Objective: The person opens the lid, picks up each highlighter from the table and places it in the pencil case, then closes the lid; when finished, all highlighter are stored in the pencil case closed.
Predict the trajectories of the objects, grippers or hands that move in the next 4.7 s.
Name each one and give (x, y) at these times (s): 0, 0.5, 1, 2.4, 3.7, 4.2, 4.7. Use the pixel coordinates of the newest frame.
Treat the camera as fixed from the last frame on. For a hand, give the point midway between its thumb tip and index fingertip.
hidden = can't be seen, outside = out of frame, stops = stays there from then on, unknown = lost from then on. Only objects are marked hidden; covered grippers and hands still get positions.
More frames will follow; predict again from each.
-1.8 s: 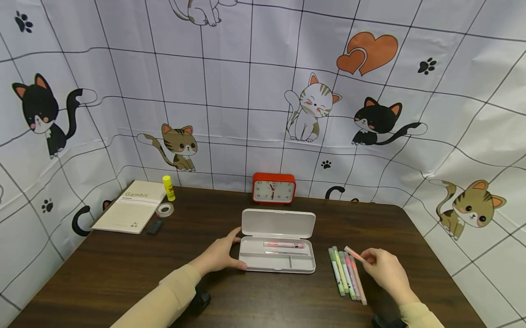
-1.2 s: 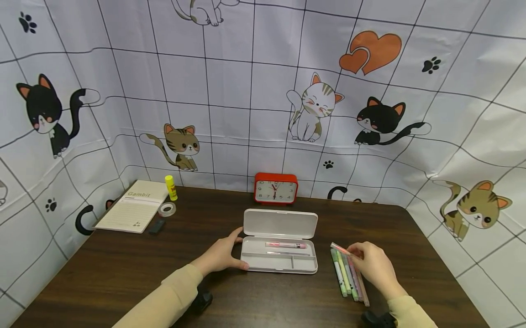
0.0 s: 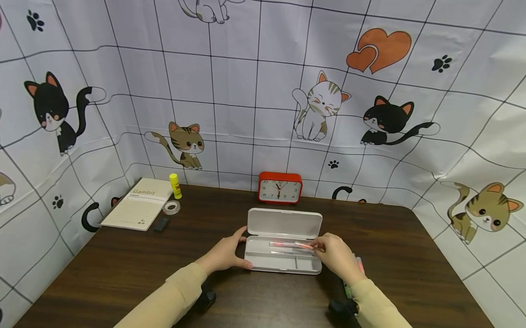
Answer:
coral pink highlighter: (307, 246) (291, 245) (286, 244) (292, 250) stops
right hand: (308, 248) (293, 247) (288, 245) (326, 248) (359, 267) stops

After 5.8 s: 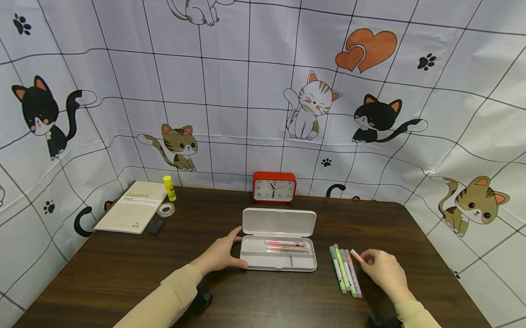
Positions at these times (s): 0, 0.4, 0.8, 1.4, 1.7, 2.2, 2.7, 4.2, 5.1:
orange highlighter: (362, 261) (353, 255) (342, 251) (321, 246) (311, 244) (291, 243) (280, 242) (288, 247) (288, 247)
right hand: (357, 261) (349, 256) (338, 251) (316, 246) (306, 245) (289, 244) (277, 241) (312, 238) (338, 250)

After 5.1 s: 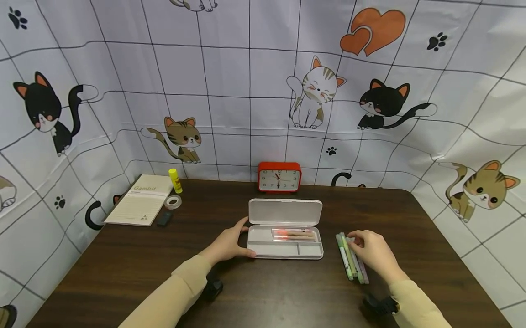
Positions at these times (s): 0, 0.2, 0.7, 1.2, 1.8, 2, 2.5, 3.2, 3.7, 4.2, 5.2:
pink-purple highlighter: (362, 268) (362, 268) (361, 263) (364, 262) (367, 261) (368, 260) (362, 244) (340, 237) (318, 236) (301, 238) (276, 243)
right hand: (344, 240) (348, 243) (353, 250) (357, 251) (361, 253) (361, 253) (360, 247) (339, 240) (320, 238) (300, 240) (272, 243)

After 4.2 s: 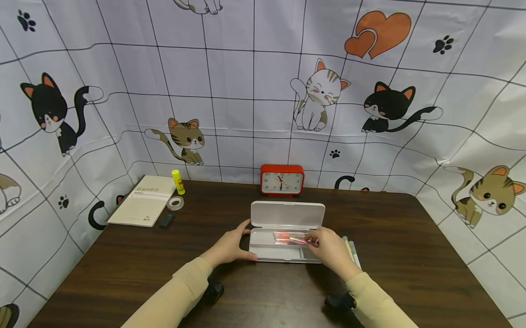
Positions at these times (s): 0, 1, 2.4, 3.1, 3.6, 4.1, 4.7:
pink-purple highlighter: (303, 241) (278, 246) (277, 256) stops
pale green highlighter: (355, 254) (355, 254) (355, 254) (355, 254) (355, 254) (363, 267) (369, 268)
right hand: (302, 243) (274, 245) (293, 241) (320, 244) (342, 248) (351, 252) (357, 255)

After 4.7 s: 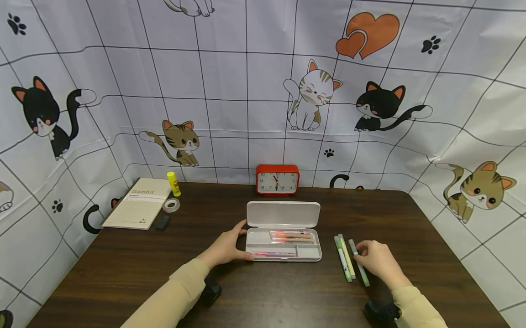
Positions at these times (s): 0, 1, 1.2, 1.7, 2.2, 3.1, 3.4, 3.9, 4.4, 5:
pale green highlighter: (360, 262) (352, 246) (347, 244) (329, 242) (314, 241) (281, 246) (275, 246) (270, 247) (272, 247) (275, 249)
right hand: (352, 253) (353, 249) (347, 247) (331, 244) (314, 243) (281, 246) (274, 247) (268, 246) (276, 246) (281, 243)

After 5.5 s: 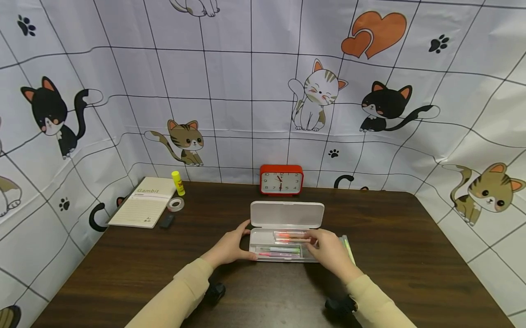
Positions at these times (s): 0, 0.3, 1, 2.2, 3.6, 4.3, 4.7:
yellow highlighter: (349, 251) (349, 251) (349, 251) (359, 256) (328, 243) (304, 243) (290, 246)
right hand: (302, 242) (315, 242) (339, 246) (353, 254) (332, 245) (310, 246) (295, 248)

